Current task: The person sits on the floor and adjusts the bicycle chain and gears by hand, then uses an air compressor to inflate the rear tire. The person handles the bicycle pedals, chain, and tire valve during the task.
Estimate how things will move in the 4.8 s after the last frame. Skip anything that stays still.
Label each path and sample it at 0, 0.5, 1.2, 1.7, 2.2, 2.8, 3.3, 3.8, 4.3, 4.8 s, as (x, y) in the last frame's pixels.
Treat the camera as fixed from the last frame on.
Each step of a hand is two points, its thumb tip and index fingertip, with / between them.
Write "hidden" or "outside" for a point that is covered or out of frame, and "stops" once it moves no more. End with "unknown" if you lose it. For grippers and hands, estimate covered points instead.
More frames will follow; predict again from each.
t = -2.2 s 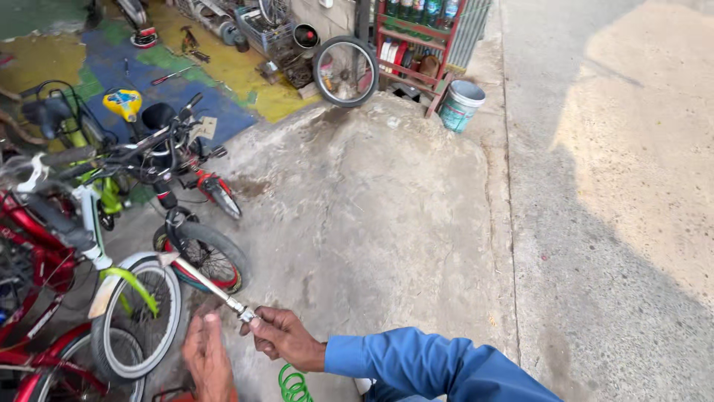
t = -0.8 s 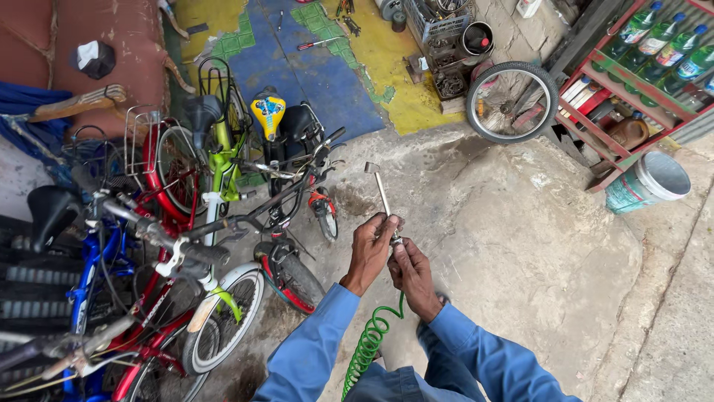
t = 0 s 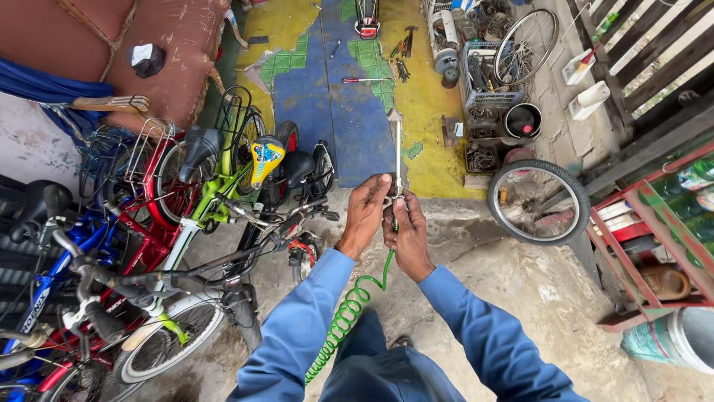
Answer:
green coiled air hose with metal inflator: (351, 307) (397, 181) (415, 68) (439, 8) outside outside outside outside outside outside
left hand: (387, 177)/(397, 183) (421, 83)/(427, 94) (417, 6)/(420, 14) outside outside outside outside stops
right hand: (398, 202)/(391, 194) (431, 103)/(426, 102) (443, 2)/(437, 4) outside outside outside outside outside outside outside

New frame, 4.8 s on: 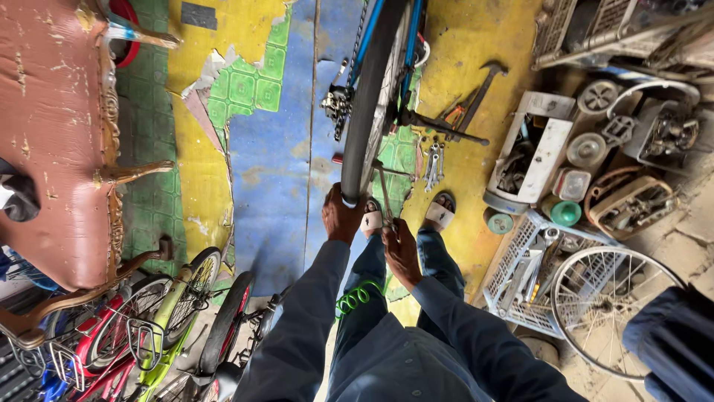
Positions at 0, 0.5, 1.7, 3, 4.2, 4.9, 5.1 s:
green coiled air hose with metal inflator: (357, 298) (355, 300) (357, 308) (355, 309) (350, 302) (341, 275) (339, 276)
blue bicycle's rear wheel: (374, 95) (373, 96) (374, 92) (373, 91) (385, 91) (382, 92) (384, 83)
left hand: (367, 197)/(345, 184) (362, 192)/(348, 194) (361, 191)/(348, 189) (364, 193)/(345, 189) (365, 194)/(345, 186) (345, 186)/(348, 167) (348, 182)/(348, 164)
right hand: (386, 228)/(386, 226) (374, 223)/(372, 231) (375, 227)/(372, 233) (371, 231)/(365, 227) (367, 232)/(364, 230) (384, 234)/(385, 220) (380, 237)/(378, 225)

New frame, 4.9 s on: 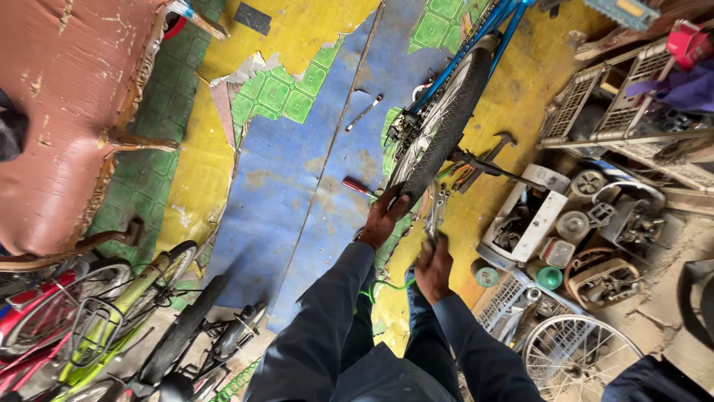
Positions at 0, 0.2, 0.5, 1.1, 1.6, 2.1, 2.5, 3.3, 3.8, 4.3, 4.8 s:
green coiled air hose with metal inflator: (374, 287) (374, 286) (376, 285) (365, 307) (343, 321) (319, 360) outside outside outside outside outside
left hand: (409, 199)/(407, 184) (410, 197)/(406, 182) (412, 195)/(410, 183) (386, 230)/(380, 219) (367, 236)/(358, 221) (349, 263)/(348, 252) (299, 341)/(311, 334) outside outside outside outside
right hand: (425, 254)/(430, 241) (424, 256)/(425, 244) (420, 249)/(426, 237) (429, 257)/(412, 259) (390, 272)/(387, 265) (351, 300)/(353, 291) (312, 368)/(312, 355) outside outside outside outside

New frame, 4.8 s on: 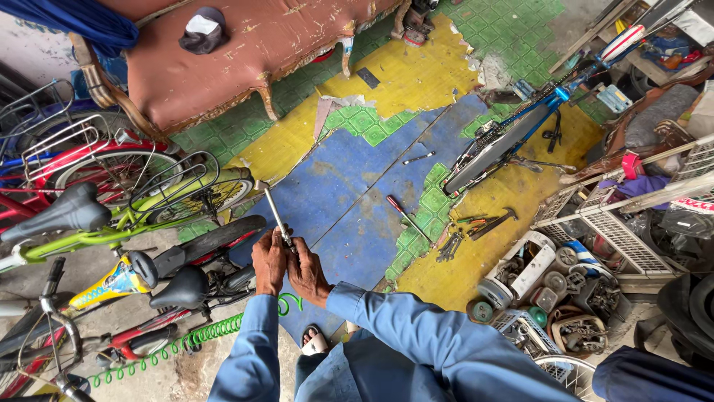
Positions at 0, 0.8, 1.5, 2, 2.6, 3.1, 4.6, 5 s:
green coiled air hose with metal inflator: (226, 327) outside outside outside outside outside outside hidden
left hand: (278, 228)/(287, 233) (117, 366)/(162, 353) outside outside outside outside outside unknown
right hand: (291, 253)/(289, 248) (131, 376)/(137, 377) outside outside outside outside unknown

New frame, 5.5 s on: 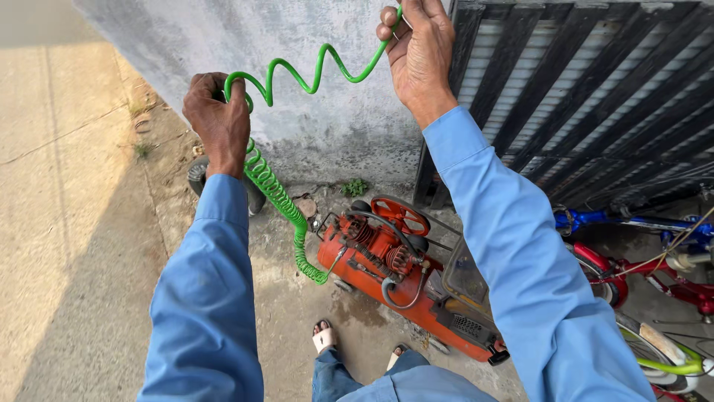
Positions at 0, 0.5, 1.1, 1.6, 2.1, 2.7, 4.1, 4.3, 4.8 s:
green coiled air hose with metal inflator: (252, 151) (289, 82) (298, 65) (323, 82) (350, 136) (390, 130) (385, 138) stops
left hand: (237, 80)/(235, 90) (282, 24)/(279, 28) outside/(296, 5) (323, 16)/(322, 32) (360, 77)/(358, 84) (377, 107)/(383, 105) (337, 244)/(339, 247) (340, 238)/(339, 240) (331, 268)/(332, 260)

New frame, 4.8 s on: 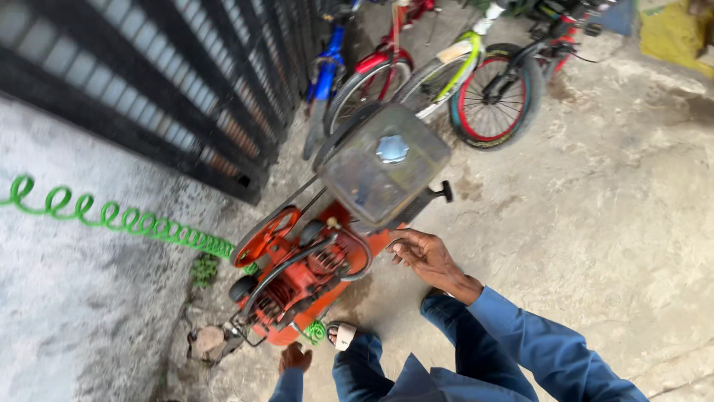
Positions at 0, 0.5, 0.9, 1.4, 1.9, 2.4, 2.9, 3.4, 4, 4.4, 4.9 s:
left hand: (314, 342)/(303, 337) (519, 201)/(512, 191) (666, 102)/(654, 102) outside outside outside outside outside outside outside outside
right hand: (397, 248)/(390, 235) (587, 149)/(574, 137) outside outside outside outside outside outside outside outside outside

